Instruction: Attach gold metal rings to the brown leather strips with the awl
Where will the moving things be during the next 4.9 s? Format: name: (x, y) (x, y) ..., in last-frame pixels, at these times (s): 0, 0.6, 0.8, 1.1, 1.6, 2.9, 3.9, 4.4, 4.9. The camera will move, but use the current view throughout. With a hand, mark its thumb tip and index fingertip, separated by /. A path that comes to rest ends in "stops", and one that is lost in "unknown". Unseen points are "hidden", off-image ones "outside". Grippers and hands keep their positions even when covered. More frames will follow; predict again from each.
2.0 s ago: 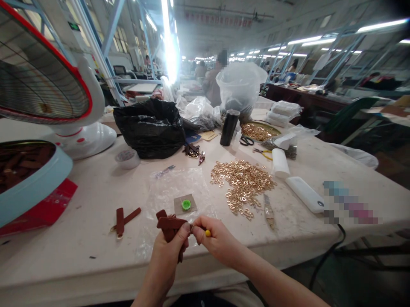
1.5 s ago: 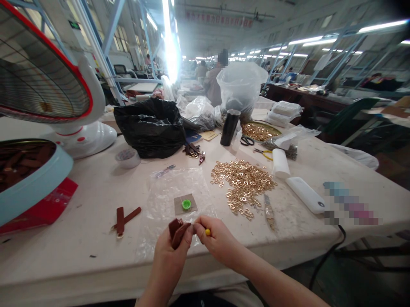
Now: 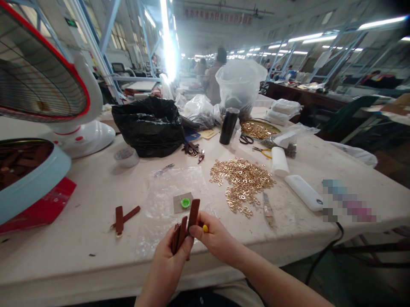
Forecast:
yellow-handled awl: (205, 229) (203, 227) (203, 230) (201, 227) (203, 228) (201, 227) (211, 194) (206, 193) (217, 203)
bunch of brown leather strips: (179, 237) (172, 237) (173, 237) (173, 234) (173, 235) (174, 234) (158, 229) (153, 227) (165, 227)
brown leather strip: (193, 215) (191, 214) (192, 216) (193, 213) (196, 214) (192, 213) (173, 211) (169, 209) (183, 205)
left hand: (193, 235)/(191, 230) (188, 232)/(184, 235) (188, 230)/(184, 236) (189, 230)/(185, 237) (189, 232)/(185, 237) (188, 230)/(185, 232) (172, 222)/(173, 231) (167, 220)/(167, 231) (179, 220)/(180, 230)
right hand: (190, 229)/(189, 228) (187, 222)/(184, 231) (188, 226)/(185, 234) (186, 225)/(185, 232) (188, 224)/(185, 230) (186, 224)/(182, 226) (206, 183)/(202, 194) (201, 184)/(197, 194) (217, 187)/(207, 201)

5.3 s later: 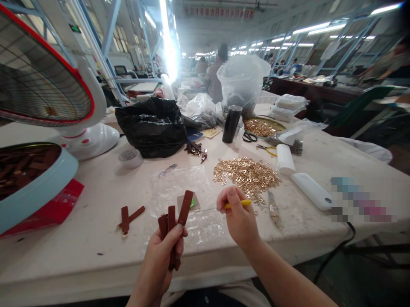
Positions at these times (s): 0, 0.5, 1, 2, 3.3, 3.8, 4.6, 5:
yellow-handled awl: (231, 206) (208, 222) (202, 227) (190, 245) (233, 200) (231, 202) (212, 232) (210, 240)
bunch of brown leather strips: (168, 229) (173, 231) (170, 235) (149, 249) (170, 236) (175, 238) (181, 238) (179, 239)
brown leather strip: (185, 208) (196, 213) (194, 216) (117, 216) stops
gold metal ring: hidden hidden hidden hidden hidden (224, 201) (200, 222) (194, 224)
left hand: (183, 223)/(183, 233) (187, 226)/(185, 235) (184, 231)/(182, 232) (146, 230)/(151, 229) (188, 224)/(182, 219) (193, 223)/(192, 227) (190, 217)/(189, 222) (186, 218)/(187, 224)
right hand: (227, 190)/(221, 204) (189, 224)/(191, 230) (183, 236)/(184, 237) (172, 247)/(177, 251) (235, 199)/(232, 199) (228, 202)/(226, 203) (203, 224)/(203, 226) (199, 228)/(197, 234)

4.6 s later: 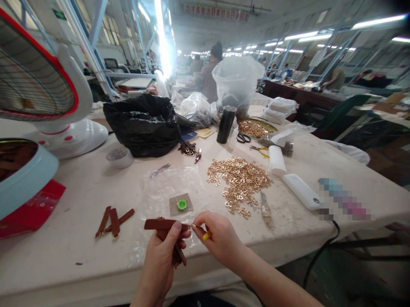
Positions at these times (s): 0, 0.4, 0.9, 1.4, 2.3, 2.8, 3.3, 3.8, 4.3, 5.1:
yellow-handled awl: (206, 236) (203, 245) (209, 236) (205, 246) (199, 246) (202, 239) (205, 241) (208, 232) (206, 239) (206, 233)
brown leather strip: (164, 225) (162, 226) (162, 229) (163, 234) (168, 225) (173, 233) (175, 228) (194, 221) (201, 222) (200, 216)
gold metal ring: (193, 226) (187, 229) (189, 236) (189, 236) (186, 231) hidden hidden hidden hidden hidden
left hand: (183, 221)/(182, 226) (179, 222)/(179, 228) (181, 227)/(181, 234) (183, 230)/(182, 235) (181, 229)/(176, 242) (185, 235)/(180, 244) (188, 238)/(184, 244) (193, 240)/(190, 243) (192, 236)/(191, 239) (190, 238)/(188, 240)
right hand: (197, 228)/(196, 230) (192, 233)/(190, 239) (190, 236)/(194, 238) (193, 237)/(191, 242) (187, 237)/(186, 247) (187, 235)/(191, 246) (186, 245)/(190, 248) (189, 235)/(193, 235) (192, 232)/(191, 235) (188, 229)/(189, 235)

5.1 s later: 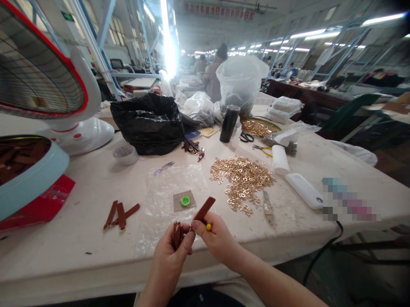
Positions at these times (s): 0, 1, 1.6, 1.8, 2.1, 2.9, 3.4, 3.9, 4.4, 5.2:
yellow-handled awl: (209, 227) (213, 215) (201, 193) (204, 193) (203, 194) (225, 208) (201, 230) (200, 231) (195, 226) (188, 258)
bunch of brown leather strips: (177, 235) (173, 233) (158, 233) (157, 232) (159, 234) (166, 235) (166, 238) (164, 241) (105, 225) (162, 236)
brown leather strip: (203, 211) (191, 210) (173, 207) (172, 206) (173, 206) (185, 209) (190, 214) (191, 219) (111, 213) (124, 210)
left hand: (194, 230)/(192, 233) (186, 223)/(184, 230) (170, 219)/(163, 227) (169, 218)/(164, 229) (171, 219)/(166, 229) (179, 223)/(175, 226) (184, 230)/(180, 235) (182, 234)/(177, 239) (118, 222)/(112, 229) (165, 221)/(164, 212)
right hand: (192, 222)/(193, 228) (206, 201)/(200, 212) (195, 184)/(192, 195) (196, 184)/(192, 194) (197, 185)/(195, 195) (220, 192)/(211, 203) (183, 230)/(181, 232) (182, 237)/(179, 240) (177, 224)/(178, 224) (169, 268)/(170, 265)

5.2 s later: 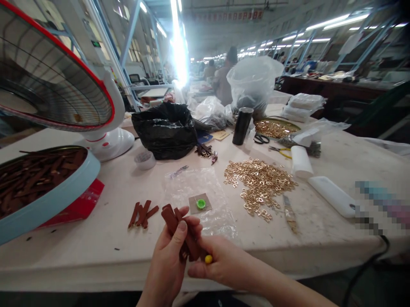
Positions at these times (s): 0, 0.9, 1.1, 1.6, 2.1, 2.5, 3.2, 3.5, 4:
yellow-handled awl: (208, 259) (231, 242) (238, 238) (255, 216) (255, 217) (259, 213) stops
bunch of brown leather strips: (183, 235) (202, 229) (209, 229) (197, 229) (197, 229) (202, 233) (204, 234) (206, 232) (208, 233)
left hand: (186, 221)/(183, 213) (200, 230)/(204, 221) (208, 233)/(212, 223) (212, 228)/(203, 223) (211, 231)/(204, 226) (216, 236)/(210, 231) (219, 240)/(213, 237) (221, 239)/(217, 237) (223, 241)/(219, 240)
right hand: (191, 267)/(191, 264) (219, 241)/(228, 248) (222, 242)/(230, 249) (258, 214)/(254, 213) (259, 214)/(253, 212) (260, 213)/(256, 211) (262, 212)/(259, 212) (262, 212)/(254, 210) (258, 212)/(253, 211)

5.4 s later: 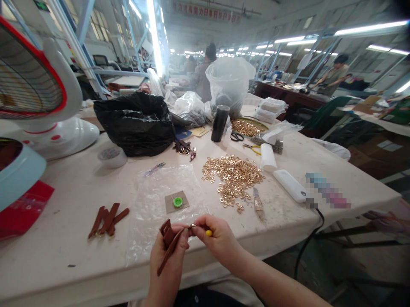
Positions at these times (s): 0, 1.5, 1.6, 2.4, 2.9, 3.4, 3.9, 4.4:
yellow-handled awl: (209, 233) (208, 240) (209, 242) (210, 241) (212, 238) (210, 240) (207, 239) (212, 241)
bunch of brown leather strips: (167, 235) (174, 249) (174, 249) (170, 248) (165, 240) (166, 240) (171, 235) (171, 239)
brown leather strip: (170, 252) (180, 255) (180, 255) (172, 267) (163, 260) (165, 261) (165, 252) (163, 262)
gold metal ring: (193, 226) (191, 229) (192, 229) (192, 236) (191, 238) (191, 240) (191, 235) (192, 238)
left hand: (187, 231)/(185, 231) (188, 239)/(186, 242) (189, 241)/(187, 243) (189, 241)/(187, 245) (186, 237)/(182, 242) (188, 239)/(183, 242) (189, 234)/(185, 239) (190, 240)/(185, 245)
right hand: (193, 229)/(191, 232) (194, 233)/(190, 235) (195, 233)/(191, 234) (193, 240)/(195, 242) (193, 239)/(196, 242) (192, 242)/(195, 243) (194, 240)/(195, 242) (193, 246)/(197, 245)

